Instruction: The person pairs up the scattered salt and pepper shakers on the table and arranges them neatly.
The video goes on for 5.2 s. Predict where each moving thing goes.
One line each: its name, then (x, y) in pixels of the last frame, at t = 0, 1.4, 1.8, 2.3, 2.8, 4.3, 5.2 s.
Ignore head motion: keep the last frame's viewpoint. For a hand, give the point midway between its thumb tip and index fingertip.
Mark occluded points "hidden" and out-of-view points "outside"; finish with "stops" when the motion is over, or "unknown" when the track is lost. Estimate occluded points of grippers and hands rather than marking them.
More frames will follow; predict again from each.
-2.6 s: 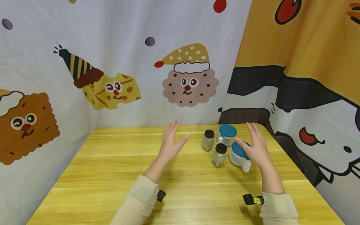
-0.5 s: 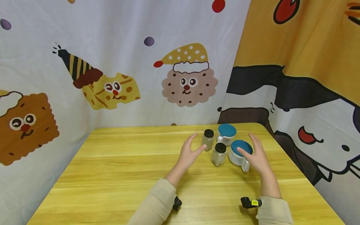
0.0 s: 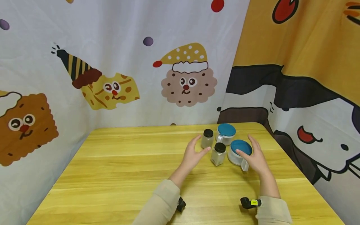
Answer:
left hand: (207, 141) (215, 144) (217, 145) (219, 146) (222, 146) stops

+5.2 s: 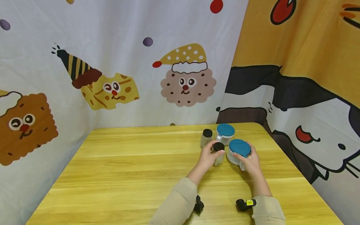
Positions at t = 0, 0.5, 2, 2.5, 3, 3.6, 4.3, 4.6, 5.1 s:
glass shaker with black cap: (218, 154) (217, 153) (211, 152) (207, 150) (203, 150) (199, 150) (192, 150) (189, 150) (184, 152)
white handled container with blue lid: (238, 152) (238, 152) (236, 148) (233, 147) (231, 146) (227, 146) (219, 147) (217, 147) (213, 148)
left hand: (222, 146) (222, 146) (216, 145) (212, 144) (208, 144) (203, 145) (196, 145) (193, 145) (187, 147)
right hand: (243, 147) (243, 147) (240, 143) (238, 142) (235, 140) (229, 140) (222, 142) (221, 142) (216, 144)

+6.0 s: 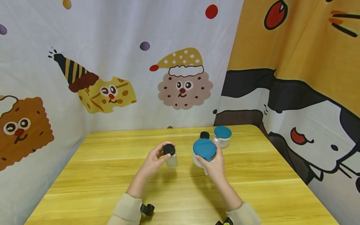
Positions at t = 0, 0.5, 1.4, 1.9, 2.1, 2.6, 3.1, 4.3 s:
glass shaker with black cap: (170, 156) (165, 157) (158, 159) (156, 163) (155, 164) (153, 167) (152, 167) (149, 168)
white handled container with blue lid: (204, 153) (200, 154) (193, 156) (189, 158) (186, 159) (182, 162) (179, 163) (172, 166)
left hand: (172, 150) (166, 152) (160, 154) (158, 158) (157, 158) (155, 161) (153, 161) (151, 163)
right hand: (207, 149) (202, 150) (195, 152) (190, 154) (188, 155) (183, 158) (179, 159) (172, 163)

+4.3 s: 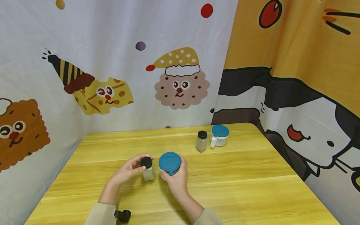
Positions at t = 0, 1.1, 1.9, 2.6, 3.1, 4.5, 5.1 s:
left hand: (148, 164) (148, 164) (148, 165) (147, 164) (147, 161) (145, 152) (148, 150)
right hand: (170, 163) (168, 164) (167, 166) (167, 166) (168, 164) (175, 156) (179, 155)

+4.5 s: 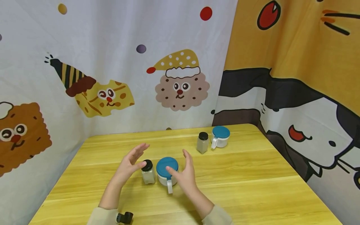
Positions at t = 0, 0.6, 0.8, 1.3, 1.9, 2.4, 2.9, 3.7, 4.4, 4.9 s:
left hand: (146, 154) (149, 152) (152, 151) (156, 149) (163, 148) (170, 146) (178, 145) (186, 144) (192, 143) (195, 141)
right hand: (176, 158) (180, 156) (182, 155) (187, 154) (194, 153) (201, 152) (209, 148) (220, 143) (225, 141) (226, 141)

